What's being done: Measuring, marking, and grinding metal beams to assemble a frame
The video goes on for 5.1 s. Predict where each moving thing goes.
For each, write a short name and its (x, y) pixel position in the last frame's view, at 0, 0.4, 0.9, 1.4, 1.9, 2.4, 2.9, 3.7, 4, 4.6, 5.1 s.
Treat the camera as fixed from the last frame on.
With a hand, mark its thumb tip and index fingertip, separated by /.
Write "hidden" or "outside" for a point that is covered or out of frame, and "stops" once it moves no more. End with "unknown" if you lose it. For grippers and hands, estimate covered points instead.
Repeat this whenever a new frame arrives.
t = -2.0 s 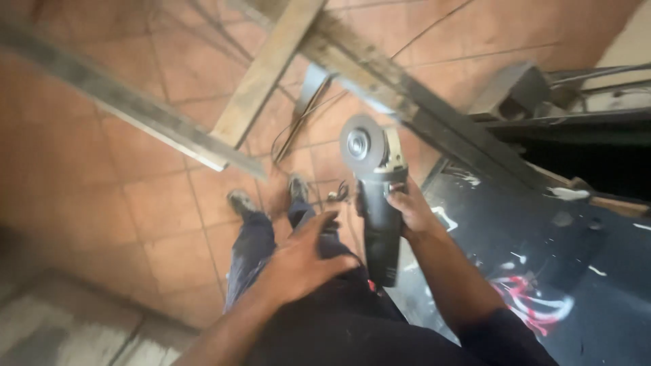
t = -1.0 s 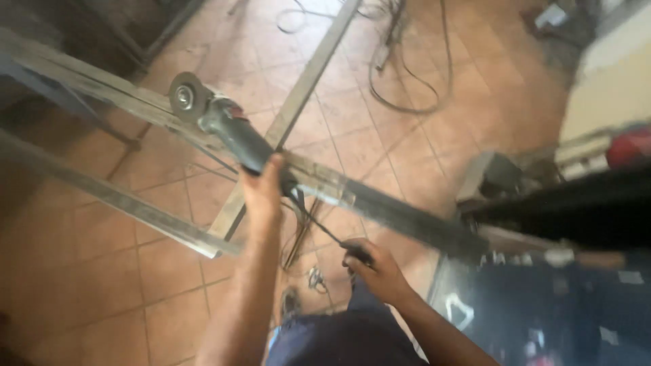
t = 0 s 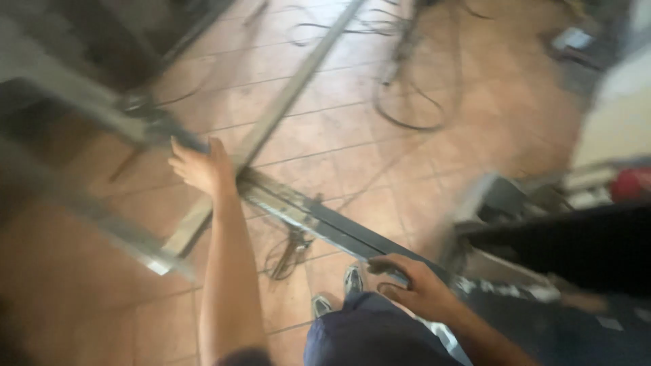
triangular metal square: hidden hidden hidden outside outside outside outside (471, 139) (450, 295) outside (136, 337)
long thin metal file: hidden hidden hidden hidden hidden hidden outside (459, 72) (429, 154) (316, 247) (196, 211)
left hand: (218, 143)/(179, 138) (429, 248)/(427, 236) (518, 176)/(511, 179) (514, 60)/(512, 61) outside outside outside (508, 140)/(506, 139) (478, 309)/(462, 298) outside outside
right hand: (380, 282)/(369, 262) (447, 237)/(440, 222) (560, 127)/(563, 125) (550, 21)/(550, 16) outside outside outside (434, 81)/(434, 78) (393, 139)/(408, 159) (290, 250)/(287, 261) (184, 229)/(193, 229)

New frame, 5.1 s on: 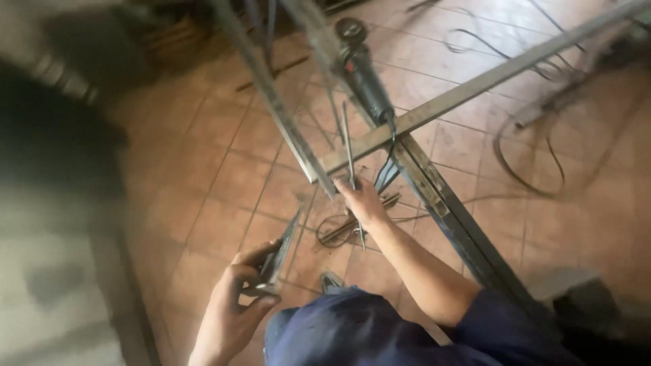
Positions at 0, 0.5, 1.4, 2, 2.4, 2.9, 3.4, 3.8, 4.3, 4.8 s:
triangular metal square: (279, 254) (278, 152) (296, 197) (308, 200) (301, 164) (312, 169) (314, 164) (313, 169) (316, 160) (310, 158)
long thin metal file: (352, 173) (340, 174) (317, 176) (330, 187) (314, 148) (328, 154) (310, 178) (331, 189) (338, 182) (340, 193)
long metal strip with mitered tip: (270, 91) (250, 56) (248, 61) (250, 53) (244, 42) (244, 35) (245, 38) (256, 57) (279, 76) (285, 84)
left hand: (278, 294)/(261, 285) (252, 171)/(250, 149) (275, 162)/(285, 148) (285, 144)/(292, 138) (283, 140)/(289, 138) (284, 137)/(286, 138) (283, 140)/(288, 142) (281, 145)/(289, 144) (299, 169)/(302, 169) (296, 163)/(299, 164)
right hand: (337, 183)/(337, 186) (315, 197)/(329, 194) (293, 206)/(297, 205) (304, 207)/(303, 208) (296, 169)/(300, 175) (305, 175)/(320, 179) (297, 191)/(321, 181) (302, 196)/(324, 194) (305, 186)/(323, 190) (300, 195)/(319, 198)

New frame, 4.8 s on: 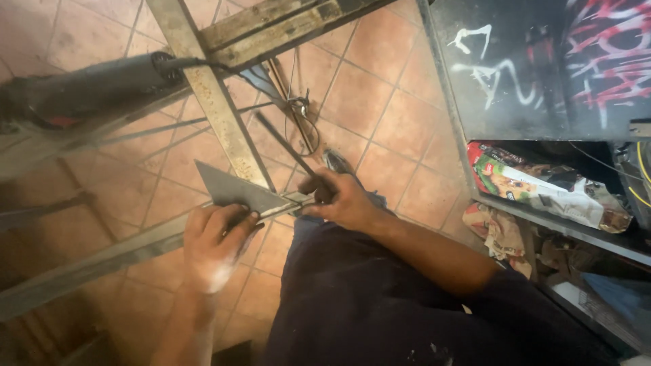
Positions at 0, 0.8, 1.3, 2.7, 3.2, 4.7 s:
triangular metal square: (239, 193) (218, 199) (218, 199) (230, 196) (233, 195) (279, 160)
long thin metal file: (298, 161) (281, 170) (290, 160) (264, 161) (264, 161) (330, 123)
long metal strip with mitered tip: (122, 256) (104, 265) (110, 262) (124, 254) (125, 249) (67, 279)
left hand: (255, 224)/(256, 219) (236, 230)/(239, 223) (241, 222)/(243, 220) (254, 221)/(257, 218) (252, 222)/(254, 215) (292, 186)/(254, 166)
right hand: (300, 217)/(302, 190) (283, 215)/(285, 198) (290, 198)/(286, 188) (294, 201)/(285, 197) (297, 205)/(287, 198) (327, 159)/(323, 151)

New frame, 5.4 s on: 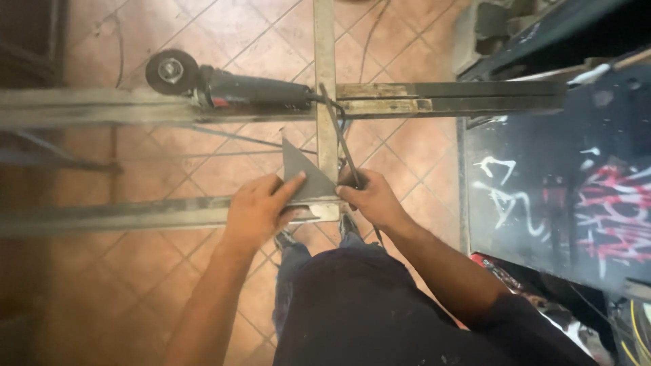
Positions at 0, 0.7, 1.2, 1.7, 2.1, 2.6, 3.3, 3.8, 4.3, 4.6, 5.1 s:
triangular metal square: (304, 179) (281, 172) (325, 183) (365, 183) (359, 180) (361, 179) (355, 194) (359, 191) (352, 192) (353, 190) (357, 189)
long thin metal file: (349, 163) (380, 182) (353, 161) (404, 175) (395, 170) (394, 169) (399, 193) (397, 195) (379, 178) (386, 174) (391, 173)
long metal strip with mitered tip: (153, 211) (148, 204) (185, 203) (208, 207) (230, 205) (251, 197) (217, 208) (248, 204) (268, 201) (274, 199) (282, 198)
left hand: (294, 214)/(303, 177) (274, 205)/(281, 179) (321, 217)/(317, 180) (358, 212)/(357, 189) (354, 208)/(351, 190) (361, 200)/(346, 197) (314, 220)/(316, 200) (356, 217)/(353, 207) (360, 215)/(353, 212) (361, 214)/(352, 213) (364, 212)/(352, 212)
right hand: (339, 193)/(340, 190) (365, 204)/(362, 197) (359, 201)/(356, 199) (396, 195)/(394, 197) (390, 193)/(388, 195) (394, 206)/(390, 185) (387, 218)/(389, 198) (389, 221)/(391, 201) (388, 208)/(383, 210) (394, 205)/(388, 206) (398, 204)/(395, 210)

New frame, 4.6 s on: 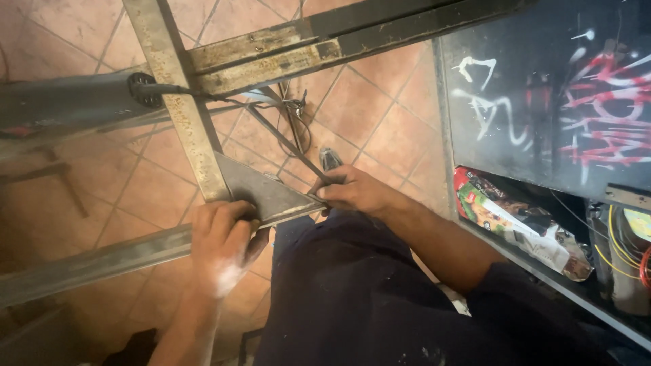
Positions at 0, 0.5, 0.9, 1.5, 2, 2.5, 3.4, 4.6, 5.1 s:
long thin metal file: (300, 156) (304, 156) (301, 154) (294, 153) (289, 147) (300, 154) (449, 233) (437, 246) (455, 234)
long metal strip with mitered tip: (132, 254) (136, 255) (136, 254) (132, 255) (137, 256) (137, 246) (172, 240) (174, 240) (177, 234)
left hand: (269, 225)/(256, 227) (271, 224)/(256, 226) (271, 224)/(259, 225) (271, 224)/(259, 223) (297, 250)/(279, 245) (275, 195)/(261, 188) (266, 196)/(253, 200) (266, 201)/(256, 196) (265, 195)/(254, 192)
right hand: (316, 195)/(310, 196) (318, 195)/(316, 202) (320, 196)/(312, 196) (317, 193)/(314, 195) (311, 197)/(321, 195) (310, 197)/(309, 191) (431, 254)/(410, 245) (390, 265)/(394, 247) (423, 254)/(420, 244)

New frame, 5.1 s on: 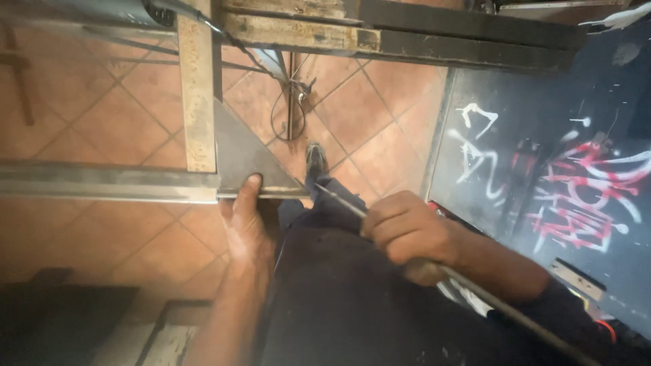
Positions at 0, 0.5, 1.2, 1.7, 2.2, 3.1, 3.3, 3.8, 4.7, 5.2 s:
angle grinder: (107, 10) (107, 10) (107, 10) (107, 10) (107, 10) (107, 10) (107, 10) (107, 10) (107, 10) outside
triangular metal square: (245, 163) (247, 169) (251, 170) (270, 183) (338, 153) (407, 184) (465, 147) (385, 36) (342, 20) (302, 27)
long thin metal file: (448, 271) (428, 271) (447, 281) (423, 174) (412, 123) (526, 171) (614, 188) (477, 38) (440, 41) hidden
long metal strip with mitered tip: (142, 180) (138, 184) (138, 175) (119, 154) (8, 145) (142, 175) stops
left hand: (258, 171)/(245, 164) (258, 178)/(242, 168) (256, 173)/(241, 166) (284, 167)/(266, 181) (288, 167)/(284, 152) (291, 208)/(300, 192) (345, 246)/(353, 218) (346, 23)/(321, 8) (314, 73)/(312, 43) (108, 54)/outside
right hand: (415, 282)/(404, 271) (375, 270)/(377, 263) (389, 277)/(396, 273) (328, 194)/(326, 202) (362, 162)/(351, 156) (434, 184)/(424, 175) (483, 161)/(470, 149) (513, 73)/(517, 61) (475, 53)/(478, 34) (383, 140)/(380, 126)

